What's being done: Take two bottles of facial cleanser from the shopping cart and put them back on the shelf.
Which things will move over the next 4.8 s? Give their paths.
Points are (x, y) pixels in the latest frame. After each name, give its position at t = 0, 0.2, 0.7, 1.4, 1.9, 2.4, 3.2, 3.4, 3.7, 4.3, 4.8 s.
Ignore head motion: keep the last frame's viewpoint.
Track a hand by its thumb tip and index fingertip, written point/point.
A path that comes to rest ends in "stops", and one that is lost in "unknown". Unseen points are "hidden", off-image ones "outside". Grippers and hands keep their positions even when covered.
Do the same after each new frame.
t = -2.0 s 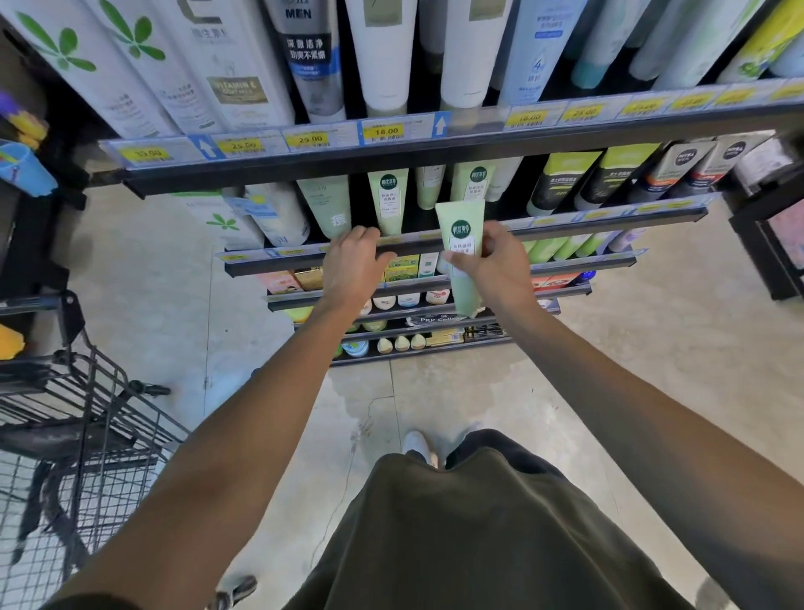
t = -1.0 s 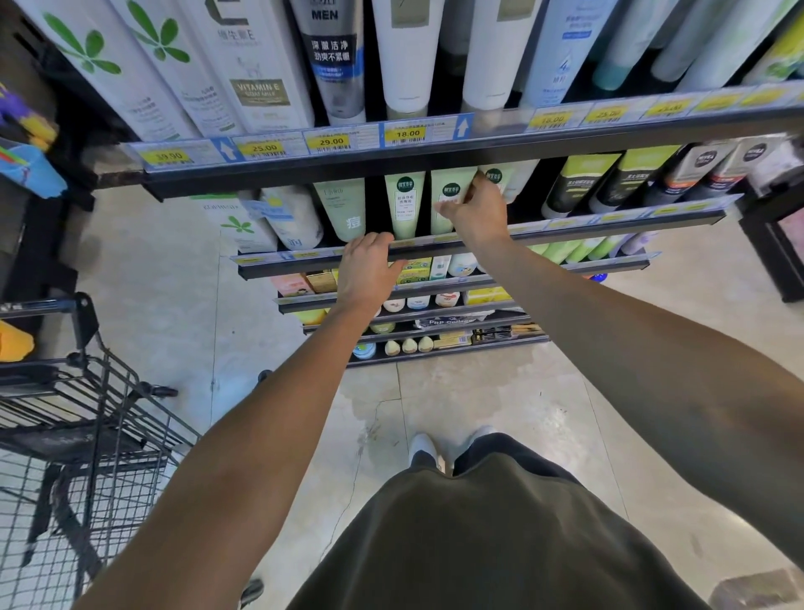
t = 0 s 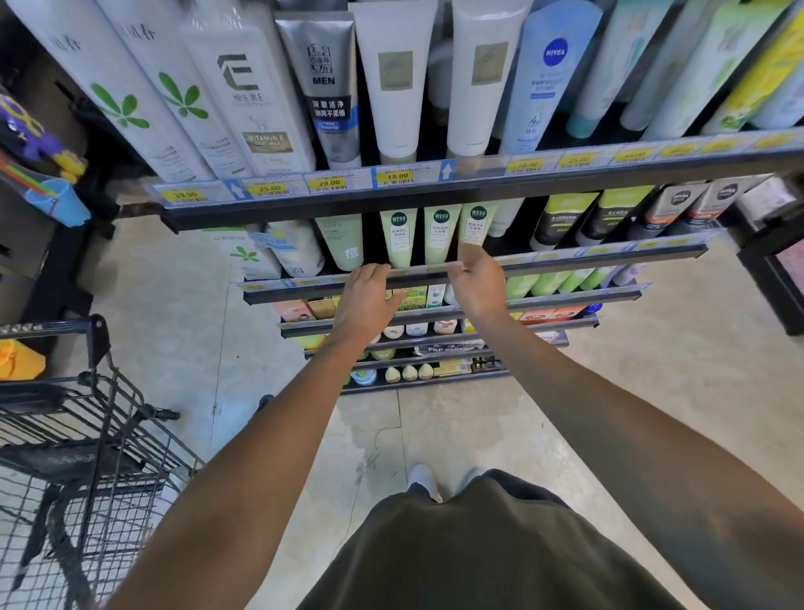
glossy white cleanser tube: hidden hidden hidden hidden hidden (20, 586) (165, 517) (160, 518) (123, 533) outside outside
left hand: (402, 291)/(384, 265) (394, 301)/(375, 276) (319, 431)/(285, 418) outside outside outside outside outside outside outside outside
right hand: (453, 263)/(463, 247) (449, 287)/(452, 268) (363, 413)/(348, 379) outside outside (9, 588)/(5, 568) (172, 509)/(160, 504) (170, 509)/(160, 506) (128, 547)/(123, 522) outside outside

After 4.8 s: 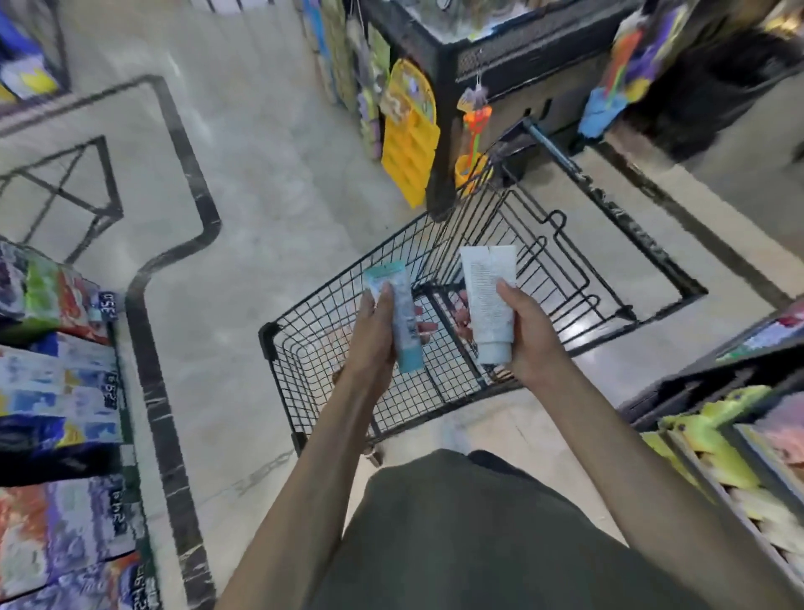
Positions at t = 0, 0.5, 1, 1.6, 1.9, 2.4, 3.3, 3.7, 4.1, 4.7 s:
teal and white cleanser tube: (398, 314) (463, 390) (661, 517) outside outside outside outside outside hidden hidden
glossy white cleanser tube: (490, 302) (563, 411) outside outside outside outside outside outside outside outside
left hand: (389, 287)/(398, 286) (464, 396)/(481, 375) (694, 531)/(700, 506) outside outside outside outside unknown
right hand: (492, 285)/(471, 282) (587, 405)/(543, 380) outside outside outside outside outside outside outside outside

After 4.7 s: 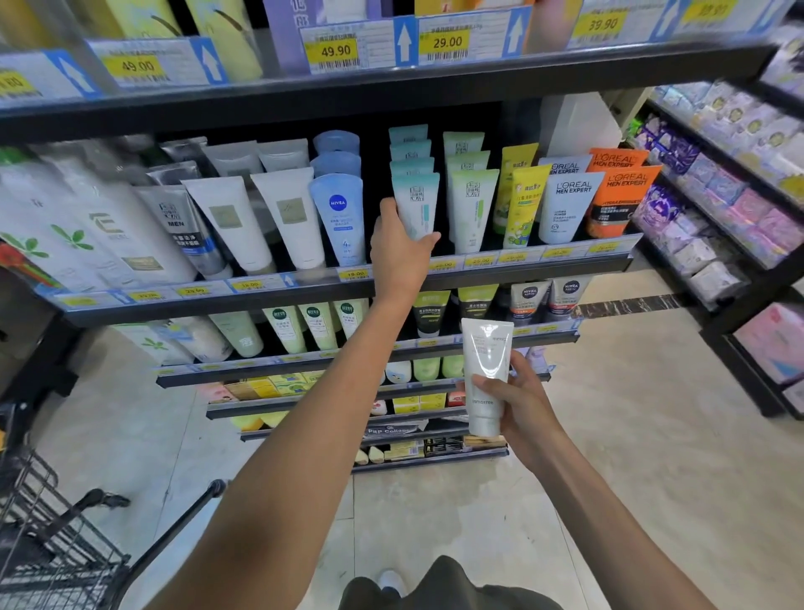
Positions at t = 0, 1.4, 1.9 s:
teal and white cleanser tube: (417, 209) (426, 223) (426, 223)
glossy white cleanser tube: (486, 375) (422, 375) (403, 354)
left hand: (436, 235)/(405, 214) (337, 364)/(325, 351) (327, 360)/(319, 346)
right hand: (471, 382)/(480, 352) (404, 387)/(422, 359) (381, 366)/(409, 341)

